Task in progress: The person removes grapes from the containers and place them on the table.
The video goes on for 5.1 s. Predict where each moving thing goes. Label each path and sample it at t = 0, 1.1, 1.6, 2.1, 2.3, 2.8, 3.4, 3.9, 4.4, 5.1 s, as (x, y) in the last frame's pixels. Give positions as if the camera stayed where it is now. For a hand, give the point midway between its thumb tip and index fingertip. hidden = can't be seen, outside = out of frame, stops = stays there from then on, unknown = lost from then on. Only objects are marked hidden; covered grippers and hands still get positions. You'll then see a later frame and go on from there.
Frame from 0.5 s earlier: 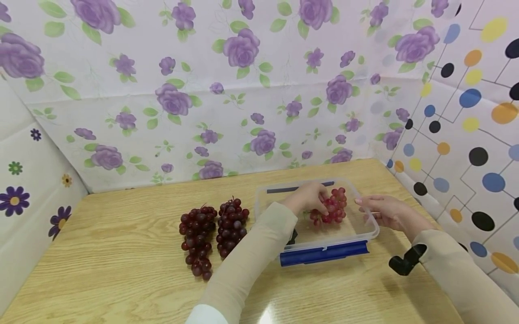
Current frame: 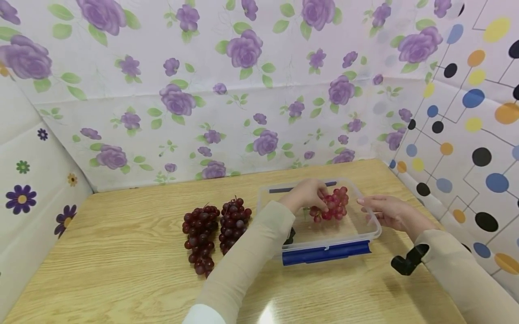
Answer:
small bunch of light red grapes: (332, 205) (328, 198) (328, 196) (324, 191) (324, 190) (317, 187) (311, 186) (303, 184) (298, 182) (282, 179)
left hand: (323, 204) (321, 195) (321, 192) (317, 187) (316, 186) (310, 184) (303, 183) (296, 182) (291, 179) (274, 176)

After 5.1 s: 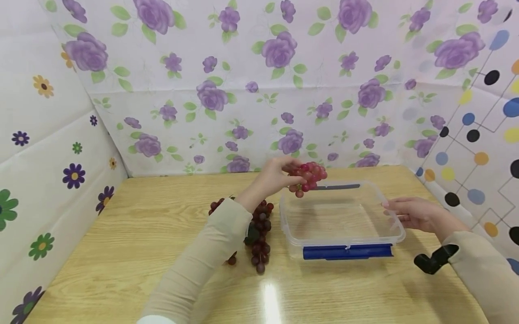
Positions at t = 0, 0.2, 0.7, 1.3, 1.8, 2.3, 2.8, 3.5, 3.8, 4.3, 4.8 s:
small bunch of light red grapes: (308, 176) (300, 175) (280, 172) (250, 173) (229, 176) (210, 184) (199, 199) (191, 215) (191, 221) (193, 224) (194, 226)
left hand: (300, 173) (293, 171) (275, 169) (246, 170) (225, 175) (206, 182) (195, 196) (186, 214) (187, 220) (187, 227) (188, 228)

